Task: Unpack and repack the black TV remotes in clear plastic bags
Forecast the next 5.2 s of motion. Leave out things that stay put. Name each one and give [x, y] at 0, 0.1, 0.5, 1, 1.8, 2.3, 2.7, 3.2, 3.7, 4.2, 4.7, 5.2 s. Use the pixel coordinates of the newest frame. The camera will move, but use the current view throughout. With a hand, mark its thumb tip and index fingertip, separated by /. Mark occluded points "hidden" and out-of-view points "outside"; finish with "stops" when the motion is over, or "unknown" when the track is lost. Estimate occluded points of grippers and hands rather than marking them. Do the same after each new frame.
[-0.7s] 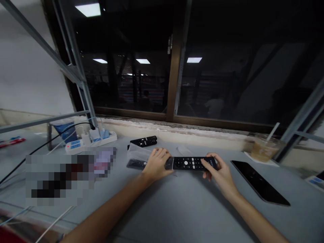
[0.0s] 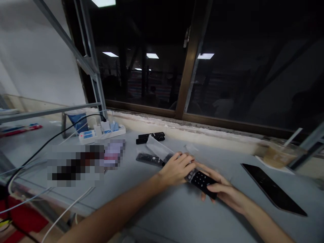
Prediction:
black TV remote: [195, 178] [197, 175] [198, 158] [177, 155] [168, 160] [152, 169] [153, 168] [158, 170] stops
clear plastic bag: [170, 159] [171, 160] [182, 156] [175, 154] [175, 160] [158, 171] [158, 170] [164, 172] stops
left hand: [193, 173]/[194, 166] [192, 171]/[193, 162] [184, 169]/[179, 151] [183, 165]/[179, 149] [188, 172]/[187, 154] [168, 186]/[171, 168] [168, 181]/[171, 167] [163, 164]/[164, 164] [157, 184]/[160, 185] [150, 182]/[152, 186] [148, 178]/[152, 182] [146, 177]/[150, 181]
right hand: [207, 186]/[194, 163] [209, 181]/[197, 162] [221, 159]/[209, 152] [190, 159]/[185, 149] [198, 158]/[194, 154] [213, 152]/[207, 149] [203, 157]/[197, 154] [194, 166]/[186, 163] [196, 164]/[193, 162] [195, 171]/[192, 169] [192, 186]/[189, 183] [189, 196]/[186, 194]

